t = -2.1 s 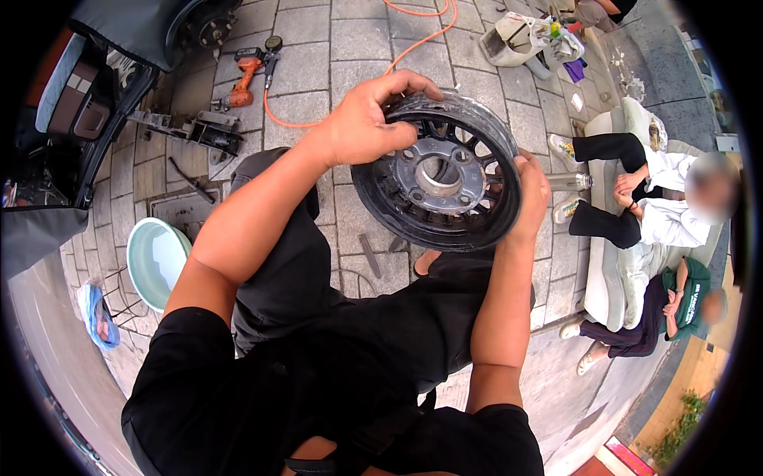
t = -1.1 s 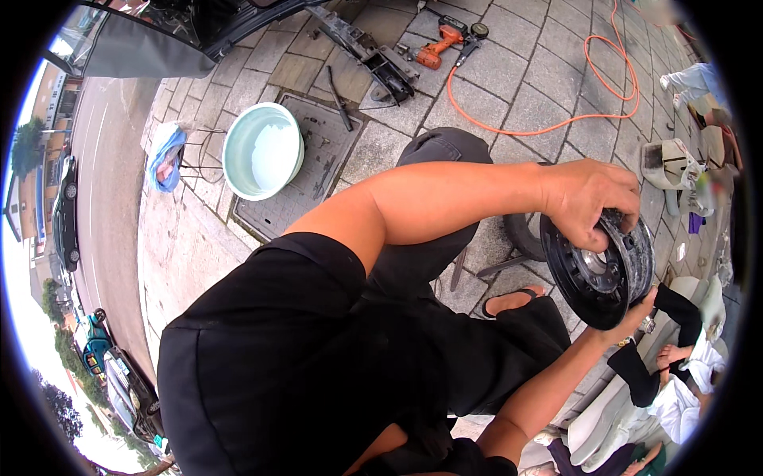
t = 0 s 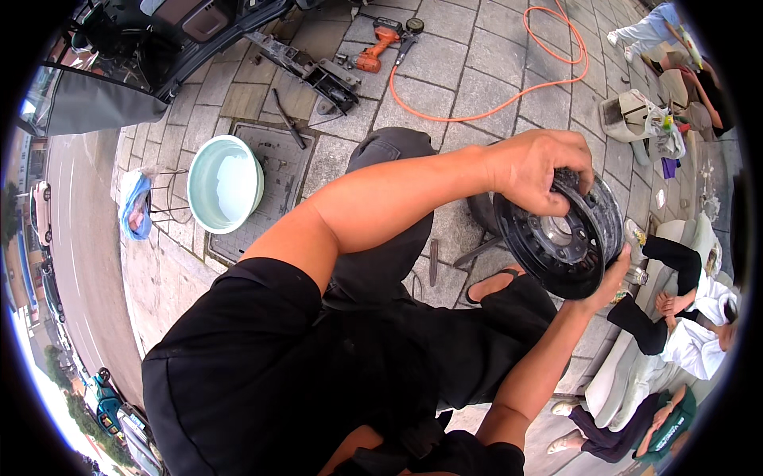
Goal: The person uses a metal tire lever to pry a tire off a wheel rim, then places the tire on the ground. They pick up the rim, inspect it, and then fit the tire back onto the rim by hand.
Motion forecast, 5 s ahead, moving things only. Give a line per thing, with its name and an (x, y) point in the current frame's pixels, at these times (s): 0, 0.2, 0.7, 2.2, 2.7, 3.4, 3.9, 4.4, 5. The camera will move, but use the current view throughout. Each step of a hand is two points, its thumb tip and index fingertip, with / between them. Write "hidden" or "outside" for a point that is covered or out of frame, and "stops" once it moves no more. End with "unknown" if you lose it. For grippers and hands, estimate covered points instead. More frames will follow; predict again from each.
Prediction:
black metal wheel rim: (558, 231) (558, 232) (557, 232) (515, 205) (538, 206) (526, 193) (535, 196) (543, 182) (546, 169)
left hand: (557, 202)/(578, 190) (558, 203)/(579, 191) (558, 200)/(577, 189) (526, 159)/(521, 158) (559, 155)/(559, 185) (539, 137)/(542, 172) (545, 137)/(552, 180) (536, 144)/(545, 160) (531, 130)/(539, 142)
right hand: (625, 253)/(617, 236) (628, 252)/(615, 236) (627, 249)/(609, 235) (546, 207)/(526, 228) (547, 215)/(534, 234) (531, 201)/(524, 218) (538, 195)/(524, 209) (550, 186)/(532, 197) (565, 177)/(549, 197)

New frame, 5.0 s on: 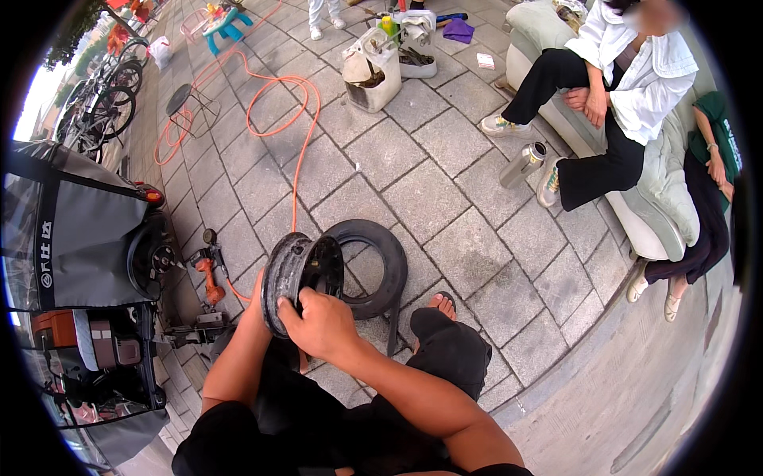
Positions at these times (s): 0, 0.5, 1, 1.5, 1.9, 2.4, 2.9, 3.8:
black metal wheel rim: (300, 280) (289, 268) (284, 273) (299, 291) (301, 288) (301, 310) (334, 315) (242, 351)
left hand: (279, 257)/(296, 251) (269, 255)/(285, 251) (269, 255)/(282, 250) (283, 272)/(294, 272) (282, 274)/(294, 269) (285, 296)/(304, 298) (322, 302)/(333, 295) (191, 323)/(199, 325)
right hand: (281, 301)/(304, 313) (274, 287)/(299, 303) (274, 288)/(298, 281) (298, 271)/(302, 293) (296, 274)/(303, 299) (289, 308)/(296, 316) (336, 293)/(341, 289) (335, 310)/(341, 312)

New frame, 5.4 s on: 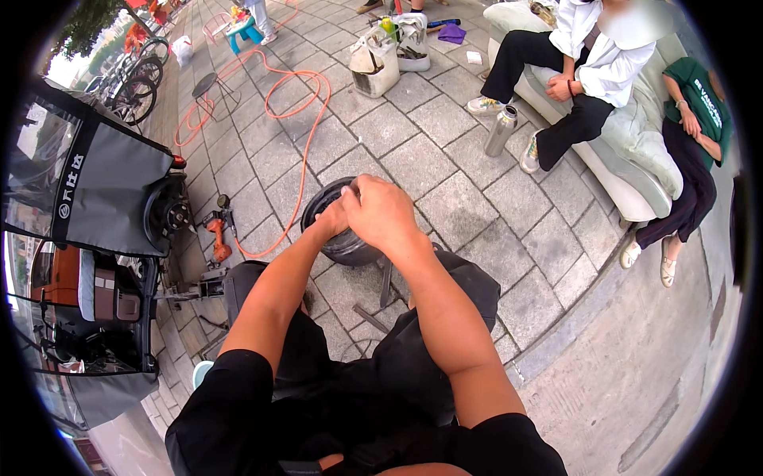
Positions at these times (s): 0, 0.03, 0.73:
left hand: (369, 209)/(364, 186) (368, 210)/(364, 187) (371, 244)/(366, 231)
right hand: (348, 190)/(360, 193) (348, 191)/(359, 194) (309, 222)/(324, 220)

